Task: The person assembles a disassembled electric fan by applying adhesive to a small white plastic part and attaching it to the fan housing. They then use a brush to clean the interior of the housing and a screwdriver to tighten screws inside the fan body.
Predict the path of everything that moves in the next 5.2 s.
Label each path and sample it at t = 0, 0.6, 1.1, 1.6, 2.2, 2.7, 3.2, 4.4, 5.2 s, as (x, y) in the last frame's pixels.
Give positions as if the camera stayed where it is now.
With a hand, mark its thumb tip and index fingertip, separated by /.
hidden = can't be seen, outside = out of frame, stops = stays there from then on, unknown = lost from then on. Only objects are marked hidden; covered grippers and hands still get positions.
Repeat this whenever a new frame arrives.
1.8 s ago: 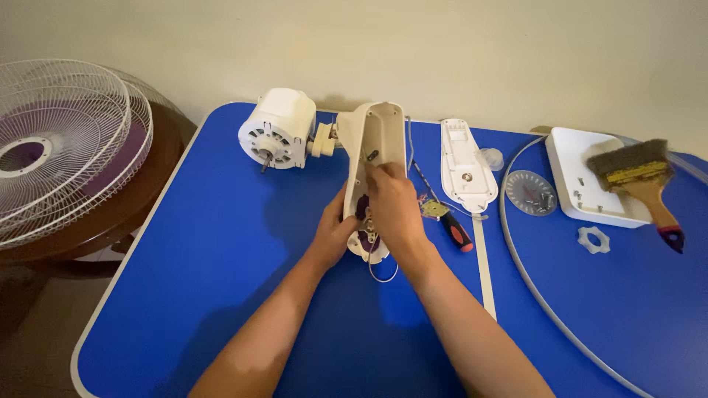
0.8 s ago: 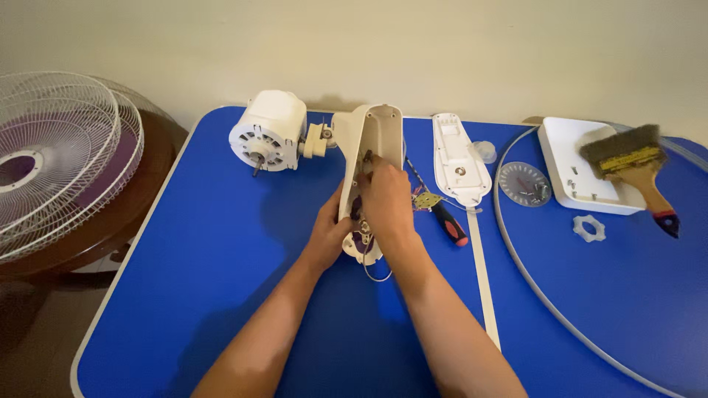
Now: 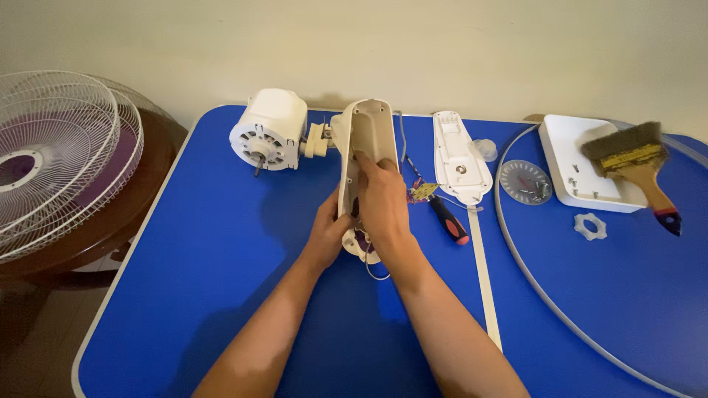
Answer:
right hand: (367, 172)/(358, 151) (365, 172)/(367, 149) (362, 171)/(362, 152) (365, 170)/(359, 154) (365, 165)/(370, 152) (361, 165)/(354, 154) (359, 164)/(354, 151) (358, 164)/(357, 154) (434, 231)/(454, 226)

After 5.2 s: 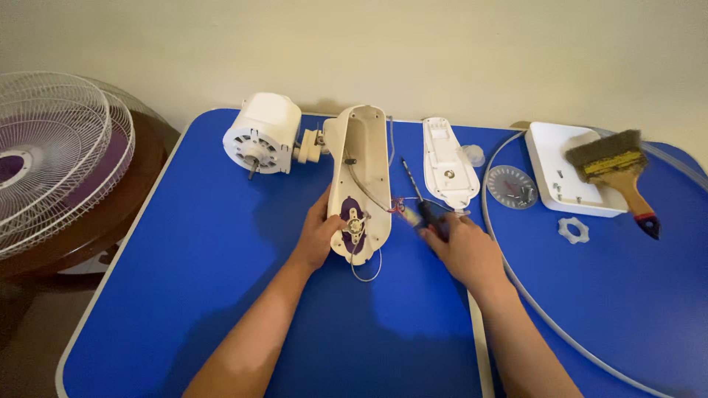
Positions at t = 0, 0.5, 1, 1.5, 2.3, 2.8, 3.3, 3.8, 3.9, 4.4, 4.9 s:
black and red screwdriver: (425, 209) (494, 165) (428, 199) (422, 197) (402, 179) (398, 170) (394, 171) (395, 170) (396, 171) (401, 173) (404, 174)
right hand: (424, 233)/(444, 227) (507, 191)/(509, 183) (449, 204)/(447, 204) (444, 202)/(441, 201) (409, 186)/(412, 171) (415, 165)/(440, 168) (411, 161)/(432, 164) (413, 163)/(430, 166) (419, 161)/(436, 170) (416, 161)/(444, 176) (421, 181)/(438, 180)

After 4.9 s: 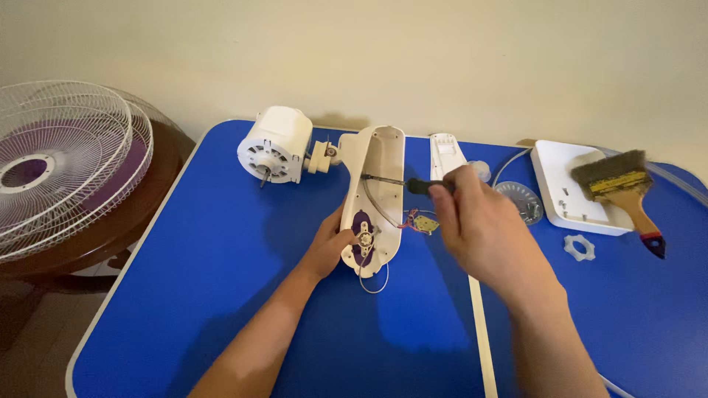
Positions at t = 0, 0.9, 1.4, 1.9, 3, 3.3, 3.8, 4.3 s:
right hand: (433, 192)/(450, 192) (455, 188)/(470, 205) (450, 206)/(471, 202) (435, 209)/(455, 194) (439, 213)/(454, 200) (438, 197)/(457, 201) (440, 207)/(458, 189) (438, 200)/(466, 202)

